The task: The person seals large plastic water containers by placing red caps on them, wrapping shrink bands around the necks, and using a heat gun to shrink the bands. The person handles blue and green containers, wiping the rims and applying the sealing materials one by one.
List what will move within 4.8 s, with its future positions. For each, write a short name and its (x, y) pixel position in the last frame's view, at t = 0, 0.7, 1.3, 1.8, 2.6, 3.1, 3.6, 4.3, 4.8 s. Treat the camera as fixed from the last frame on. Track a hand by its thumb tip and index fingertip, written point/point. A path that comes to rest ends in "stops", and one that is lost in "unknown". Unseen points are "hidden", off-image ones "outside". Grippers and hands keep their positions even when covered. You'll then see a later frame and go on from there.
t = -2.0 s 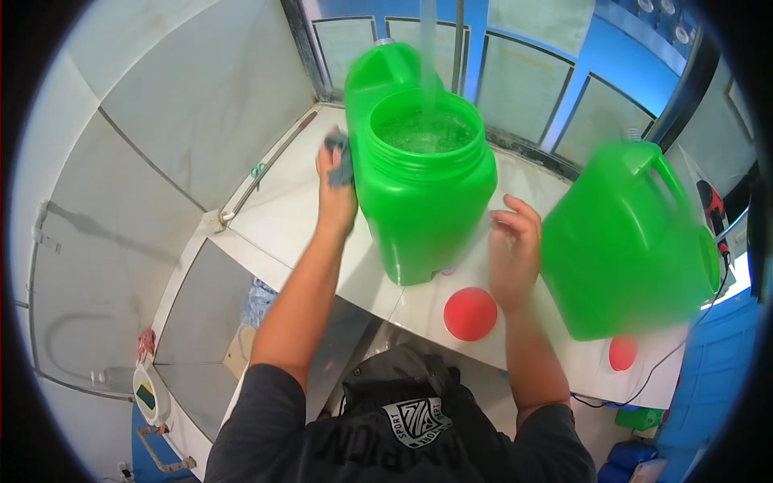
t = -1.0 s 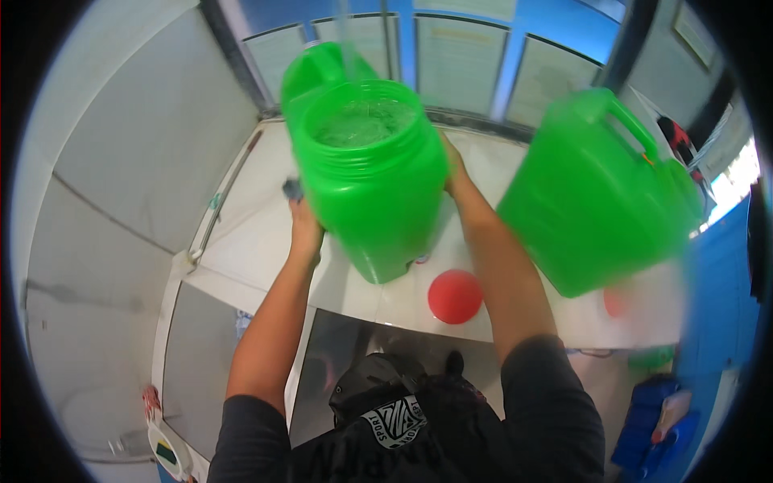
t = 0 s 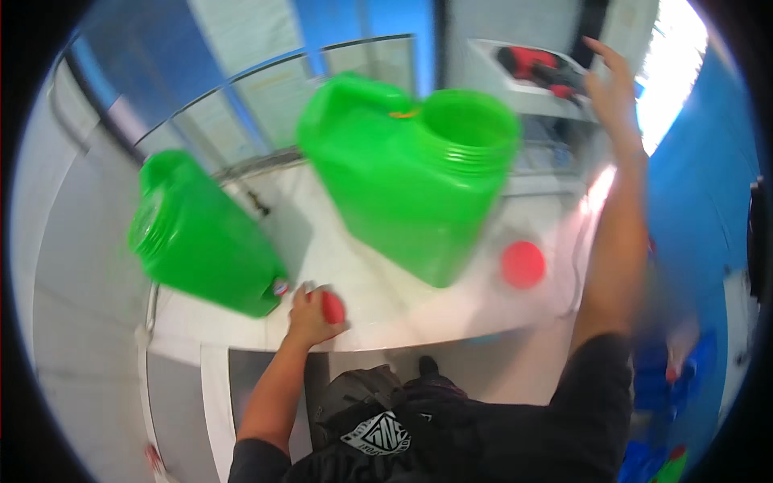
red screw cap: (331, 308) (155, 376) (147, 220) (150, 222) (145, 223) (152, 214) (149, 216) stops
large printed shrink band: hidden hidden hidden hidden hidden (318, 340) (297, 338) (302, 339) (300, 329)
left hand: (347, 327)/(322, 286) (180, 409)/(154, 347) (160, 212)/(157, 179) (147, 194)/(139, 189) (287, 370)/(271, 340) (172, 244)/(159, 209) (173, 197)/(161, 170) (248, 364)/(239, 357) (277, 334)/(284, 329)
right hand: (592, 76)/(589, 47) (268, 203)/(265, 196) (406, 312)/(394, 303) (516, 156)/(514, 151) (557, 232)/(552, 214) (330, 297)/(332, 286) (311, 341)/(308, 322) (330, 351)/(325, 334) (292, 320)/(290, 319)

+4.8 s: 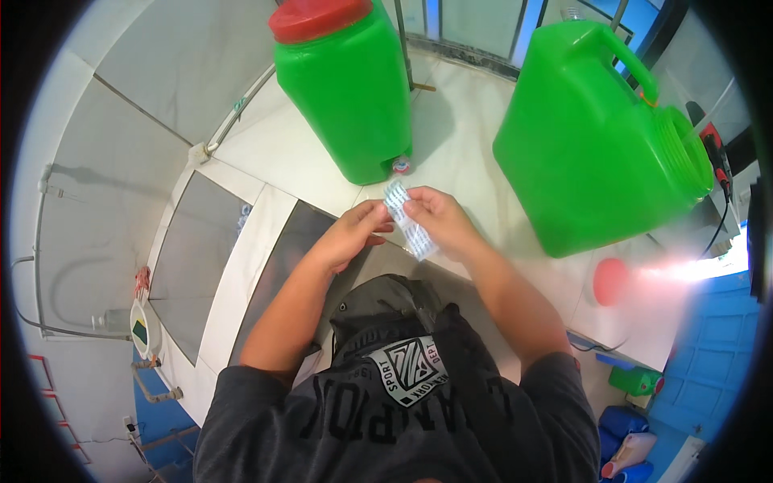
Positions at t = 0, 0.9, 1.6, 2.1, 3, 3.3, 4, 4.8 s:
large printed shrink band: (408, 220) (317, 10) (307, 30) (334, 26) (334, 16) (332, 21) (333, 33) (317, 36)
red and black heat gun: (710, 145) (710, 145) (710, 145) (710, 145) (710, 145) (710, 145) (710, 145) (700, 129)
left hand: (383, 212)/(386, 210) (253, 37)/(233, 37) (272, 6)/outside outside (336, 33)/outside (316, 26)/outside (295, 43)/(275, 3) (326, 13)/outside
right hand: (407, 206)/(401, 204) (375, 14)/(380, 19) (350, 19)/(355, 9) (345, 7)/outside (346, 23)/outside (345, 24)/(381, 3) (350, 70)/(390, 32) (699, 135)/(703, 144)

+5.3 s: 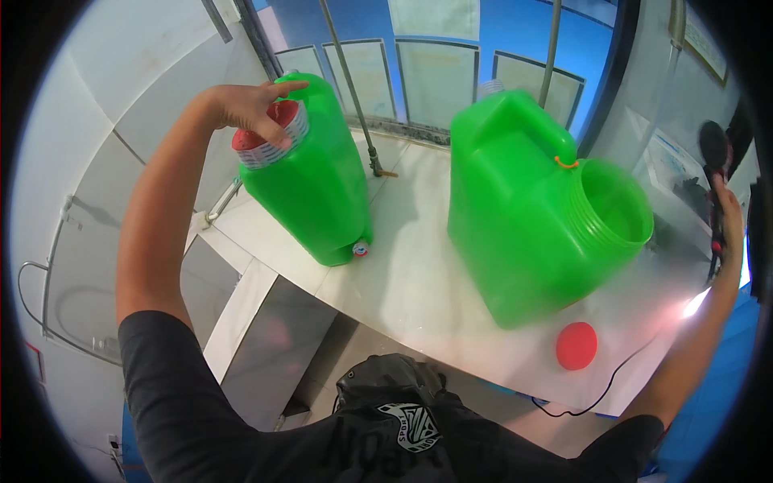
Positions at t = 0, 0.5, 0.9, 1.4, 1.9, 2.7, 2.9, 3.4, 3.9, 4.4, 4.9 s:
large printed shrink band: (273, 145) (280, 142) (283, 143) (284, 141) (286, 142) (290, 137) (289, 138) (293, 135) (290, 136) stops
red and black heat gun: (716, 163) (678, 450) (413, 312) (400, 256) (406, 257) (427, 251) (410, 249) (422, 255) (395, 258) (389, 257) (670, 408)
left hand: (277, 152)/(297, 89) (259, 159)/(305, 90) (257, 157)/(313, 89) (262, 156)/(315, 83) (273, 112)/(280, 86) (290, 90)/(302, 76) (286, 81)/(297, 65) (284, 95)/(291, 84) (281, 87)/(294, 72) (264, 94)/(270, 87) (289, 116)/(297, 94)
right hand: (721, 181)/(715, 188) (620, 475)/(663, 417) (381, 374)/(422, 324) (366, 313)/(377, 283) (388, 315)/(396, 287) (391, 317)/(395, 289) (390, 311)/(393, 281) (390, 315)/(396, 287) (375, 318)/(386, 292) (359, 316)/(371, 289) (604, 460)/(632, 395)

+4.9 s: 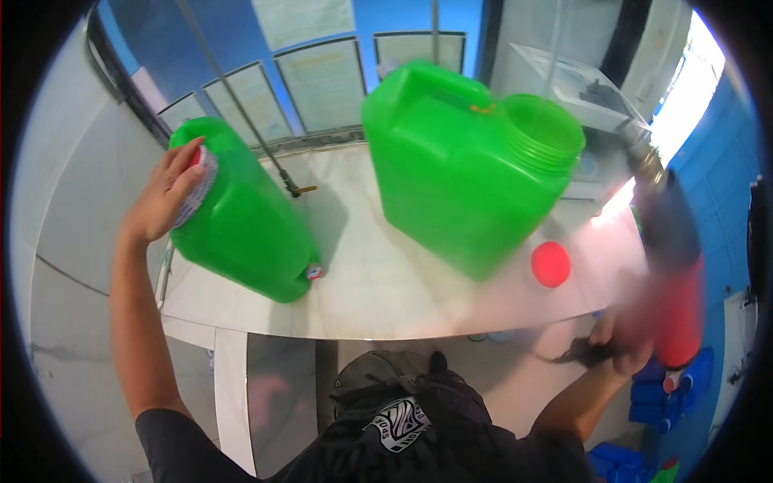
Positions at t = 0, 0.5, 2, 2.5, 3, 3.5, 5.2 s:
green water container: (239, 217) (239, 217) (237, 217) (266, 283) (385, 408) (430, 421) (628, 337)
red screw cap: (191, 179) (191, 179) (177, 169) (182, 222) outside (508, 406) (675, 336)
large printed shrink band: (198, 190) (186, 193) (183, 175) (164, 226) (279, 454) (422, 405) hidden
red and black heat gun: (670, 266) (609, 72) (555, 60) stops
left hand: (198, 166)/(197, 142) (197, 161)/(198, 160) (189, 143)/(192, 128) (178, 181)/(171, 178) (247, 466)/(255, 439) (425, 424)/(411, 411) (522, 376)/(516, 362)
right hand: (641, 334)/(630, 275) (601, 98)/(604, 98) (463, 371)/(465, 364) (441, 382)/(443, 339) (395, 443)/(450, 393) (580, 437)/(584, 428) outside

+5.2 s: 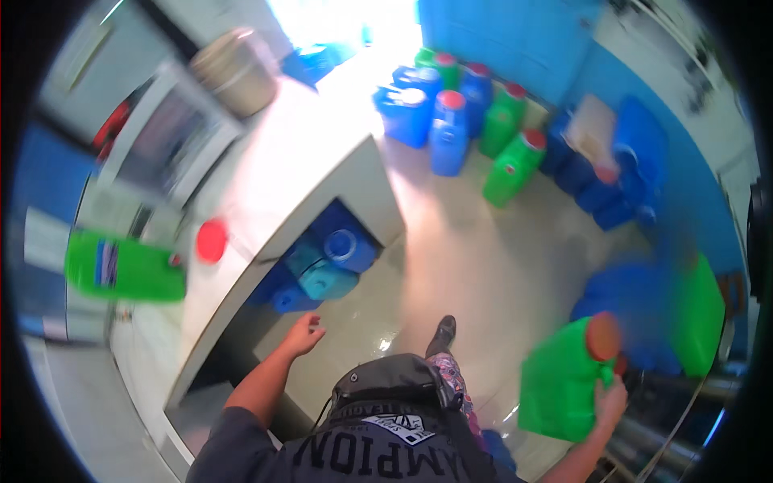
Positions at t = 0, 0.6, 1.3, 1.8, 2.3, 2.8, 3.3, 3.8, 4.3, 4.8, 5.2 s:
green water container: (570, 380) (155, 337) (113, 365) stops
small printed shrink band: hidden hidden hidden hidden hidden (114, 378) (115, 354) (116, 356) (123, 343) (123, 327) (91, 371)
left hand: (323, 330)/(316, 318) (201, 419)/(172, 400) (103, 398)/(83, 390) (106, 405)/(92, 415) (101, 390)/(89, 410) (109, 377)/(112, 362) (110, 358)/(103, 346) (108, 355)/(96, 347) (123, 346)/(116, 338) (121, 329)/(121, 328) (93, 376)/(87, 371)
right hand: (598, 386)/(609, 380) (126, 386)/(120, 354) (141, 144)/(144, 132) (243, 105)/(249, 106) (205, 97)/(215, 87) (110, 373)/(101, 367) (118, 356)/(118, 350) (121, 354)/(127, 352) (126, 349)/(129, 339) (126, 339)/(129, 332) (89, 159)/(110, 134)

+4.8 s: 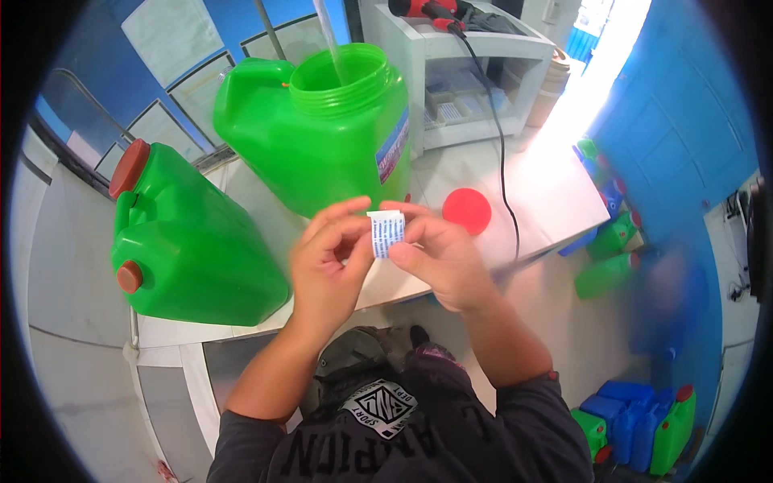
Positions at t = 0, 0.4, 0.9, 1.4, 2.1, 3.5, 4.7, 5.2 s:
red and black heat gun: (426, 7) (423, 6) outside (614, 60) (326, 287) outside (390, 31) (390, 31)
green water container: (196, 244) (196, 244) (196, 244) (196, 244) (196, 244) (196, 244) (152, 274) (157, 269)
small printed shrink band: (386, 233) (191, 254) (130, 286) (130, 279) (136, 272) (129, 275) hidden (162, 283)
left hand: (370, 232)/(366, 230) (190, 268)/(176, 247) (127, 296)/(125, 293) (143, 282)/(121, 272) (151, 284)/(121, 245) (148, 288)/(115, 273) (80, 250)/(83, 235) (193, 283)/(179, 263)
right hand: (388, 255)/(392, 246) (436, 5)/(460, 14) outside/(435, 6) (623, 130)/(599, 74) (363, 360)/(360, 294) (467, 25)/(475, 25) (248, 307)/(249, 298) (216, 231)/(236, 241)

